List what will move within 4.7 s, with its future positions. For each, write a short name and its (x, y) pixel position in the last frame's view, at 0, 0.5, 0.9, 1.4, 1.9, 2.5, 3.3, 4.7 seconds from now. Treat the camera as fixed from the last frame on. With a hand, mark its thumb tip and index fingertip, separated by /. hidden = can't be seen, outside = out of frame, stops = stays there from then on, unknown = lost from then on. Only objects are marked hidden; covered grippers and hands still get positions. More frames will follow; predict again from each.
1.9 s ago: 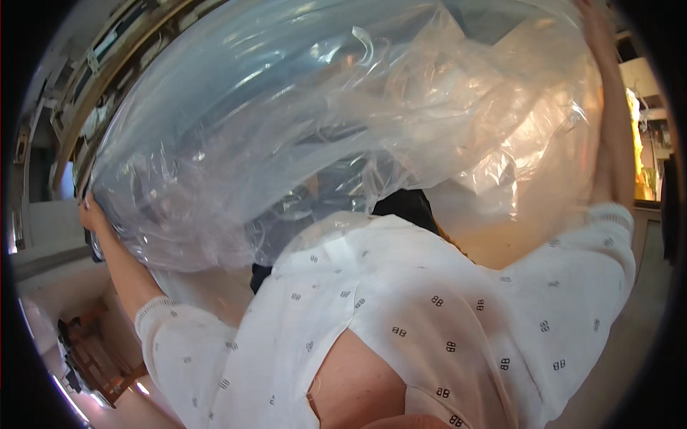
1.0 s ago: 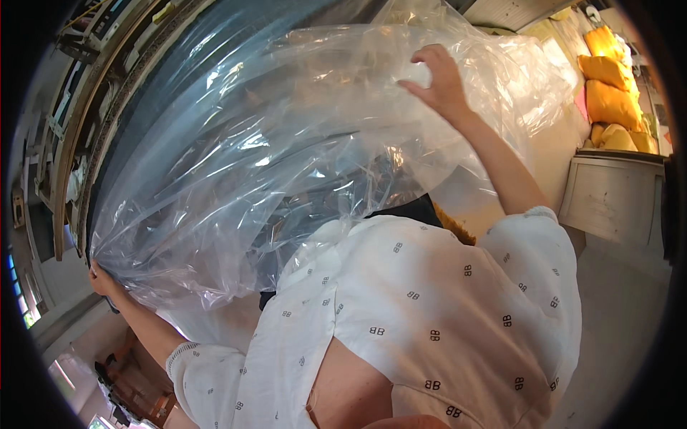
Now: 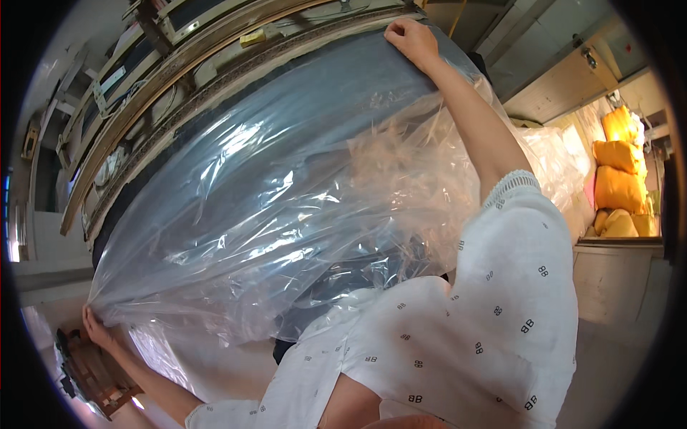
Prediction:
large clear plastic bag: (306, 198) (320, 219) (266, 199) (276, 183) (278, 182) (277, 177) (333, 216) (351, 183)
wooden heat sealer press bar: (193, 56) (193, 56) (193, 56) (193, 56) (193, 74) (176, 61) stops
left hand: (89, 313)/(85, 306) (131, 370)/(129, 365) (79, 276)/(77, 272) (86, 229)/(86, 228) (84, 237)/(86, 236) (80, 242)/(84, 243) (293, 117)/(290, 115) (109, 269)/(110, 271)
right hand: (391, 33)/(392, 31) (387, 45)/(385, 43) outside (396, 10)/(398, 7) (402, 6)/(417, 8) (411, 15)/(420, 15) (437, 96)/(432, 91) (465, 48)/(460, 31)

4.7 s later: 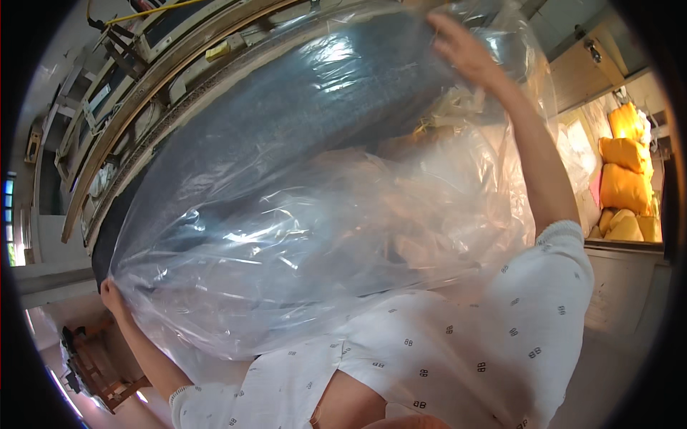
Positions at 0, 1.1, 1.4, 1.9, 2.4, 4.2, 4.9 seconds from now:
large clear plastic bag: (322, 193) (225, 280) (245, 274) (302, 216) (288, 238) (240, 223) (251, 199)
wooden heat sealer press bar: (177, 59) (177, 59) (177, 59) (177, 59) (177, 59) (177, 59) (152, 102)
left hand: (108, 278)/(110, 279) (97, 244)/(99, 246) (103, 240)/(102, 240) (108, 268)/(107, 267) (106, 266)/(105, 265) (84, 261)/(84, 258) (92, 225)/(94, 230)
right hand: (439, 42)/(434, 23) (312, 278)/(295, 268) (464, 215)/(447, 215) (448, 142)/(431, 146) (372, 142)/(372, 132) (346, 5)/(348, 3) (336, 14)/(358, 4)

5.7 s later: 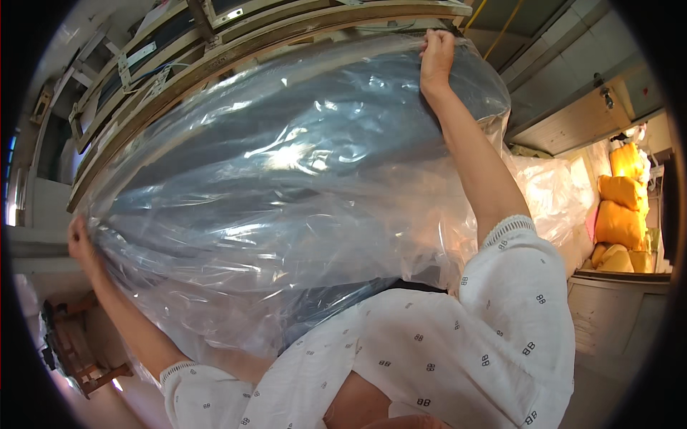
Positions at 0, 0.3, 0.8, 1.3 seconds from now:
large clear plastic bag: (301, 198) (307, 229) (342, 244) (392, 232)
left hand: (79, 221)/(82, 219) (77, 342)/(76, 335) (137, 344)/(127, 339) (365, 130)/(367, 113)
right hand: (428, 34)/(428, 36) (379, 95)/(379, 87) (372, 169)/(362, 157) (400, 166)/(393, 140)

